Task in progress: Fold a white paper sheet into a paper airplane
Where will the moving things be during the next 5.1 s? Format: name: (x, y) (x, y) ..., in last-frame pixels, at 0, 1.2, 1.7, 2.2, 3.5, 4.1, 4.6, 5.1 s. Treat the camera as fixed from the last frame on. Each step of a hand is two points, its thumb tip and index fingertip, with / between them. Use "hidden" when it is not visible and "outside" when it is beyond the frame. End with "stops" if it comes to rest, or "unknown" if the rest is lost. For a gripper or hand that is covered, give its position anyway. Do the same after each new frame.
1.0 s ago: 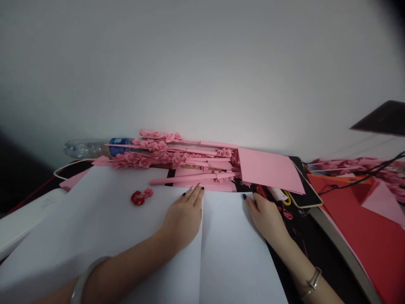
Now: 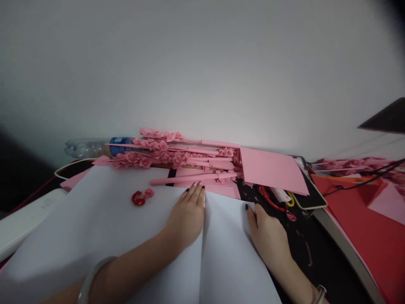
white paper half-sheet: (232, 252) (248, 245) (267, 223) (245, 252) (232, 250) (236, 249) (238, 248) (240, 246)
white paper half-sheet: (173, 252) (170, 252) (172, 236) (175, 256) (171, 250) stops
left hand: (200, 203)/(204, 190) (206, 199)/(206, 192) (143, 149)/(144, 141) (192, 203)/(201, 196) (198, 206)/(205, 189) stops
right hand: (250, 211)/(252, 219) (266, 222)/(265, 218) (282, 187)/(280, 193) (256, 221)/(254, 228) (255, 210)/(257, 217) (259, 210)/(261, 220) (260, 211)/(265, 220) (262, 209)/(268, 219)

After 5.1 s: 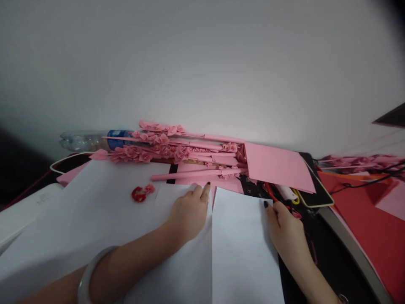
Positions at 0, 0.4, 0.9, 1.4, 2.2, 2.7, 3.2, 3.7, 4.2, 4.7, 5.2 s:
white paper half-sheet: (244, 245) (247, 240) (241, 230) (241, 234) (241, 236) (242, 236) (244, 238) (245, 225) (246, 230) (250, 232) (252, 232)
white paper half-sheet: (175, 249) (179, 240) (177, 228) stops
left hand: (200, 203)/(208, 186) (202, 205)/(208, 190) (203, 212)/(208, 195) (204, 211)/(209, 195) (205, 212)/(209, 195) (206, 212)/(209, 195) (204, 213)/(209, 195) (205, 220)/(210, 202) (206, 225)/(212, 205) (205, 225)/(212, 205) unknown
right hand: (268, 207)/(273, 218) (263, 209)/(274, 221) (260, 210)/(266, 224) (261, 218)/(267, 230) (264, 220)/(272, 235) (265, 222)/(273, 238) (268, 223)/(276, 240) (267, 221)/(275, 235) (271, 233)/(279, 250) (277, 239)/(287, 259) (279, 240)/(288, 260)

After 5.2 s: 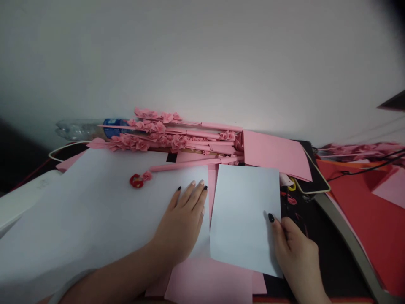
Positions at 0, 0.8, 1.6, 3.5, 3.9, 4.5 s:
white paper half-sheet: (247, 215) (249, 215) (261, 217) hidden (267, 231) (217, 232)
right hand: (273, 222)/(280, 240) (276, 224)/(282, 242) (289, 223)/(293, 241) unknown

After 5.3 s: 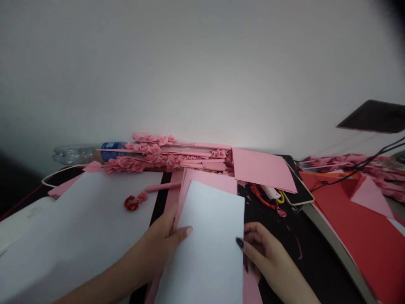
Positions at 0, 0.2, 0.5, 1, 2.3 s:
white paper half-sheet: (209, 241) (208, 226) (209, 171) (207, 186) (208, 241)
stack of pink paper sheets: (206, 181) (208, 158) (207, 120) (208, 156) (171, 225)
left hand: (194, 226)/(198, 208) (190, 208)/(191, 189) (189, 175)/(183, 150) (196, 195)/(195, 188) (186, 253)/(189, 223)
right hand: (239, 238)/(239, 234) (241, 226)/(234, 214) (236, 179)/(229, 168) (226, 190)/(218, 186) (225, 235)/(233, 250)

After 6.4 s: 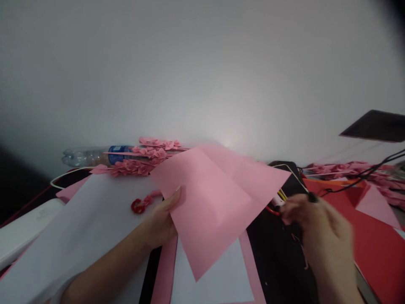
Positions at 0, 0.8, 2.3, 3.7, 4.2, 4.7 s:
folded pink paper sheet: (216, 196) (228, 212) (227, 213) (246, 217) (223, 216) (212, 215)
left hand: (185, 186)/(199, 191) (186, 187)/(175, 166) (203, 206)/(211, 210) (169, 187)/(176, 190) (199, 212)/(208, 200) (215, 256)/(224, 233)
right hand: (290, 210)/(270, 196) (262, 188)/(255, 173) (258, 206)/(247, 209) (288, 198)/(281, 201) (249, 202)/(249, 209) (238, 207)/(241, 218)

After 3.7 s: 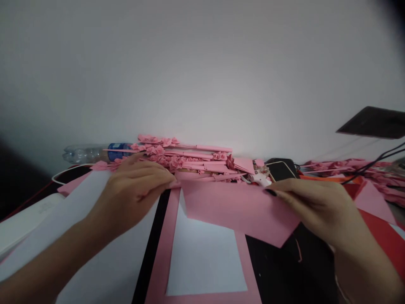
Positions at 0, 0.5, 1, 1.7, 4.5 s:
folded pink paper sheet: (237, 208) (218, 209) (207, 208) (208, 208) (199, 247)
left hand: (164, 179)/(171, 182) (193, 204)/(204, 194) (206, 244)/(217, 223) (211, 274)/(217, 247) (185, 210)/(192, 206)
right hand: (279, 190)/(272, 193) (243, 195)/(244, 203) (233, 201)/(236, 212) (236, 199)/(235, 208) (240, 227)/(242, 232)

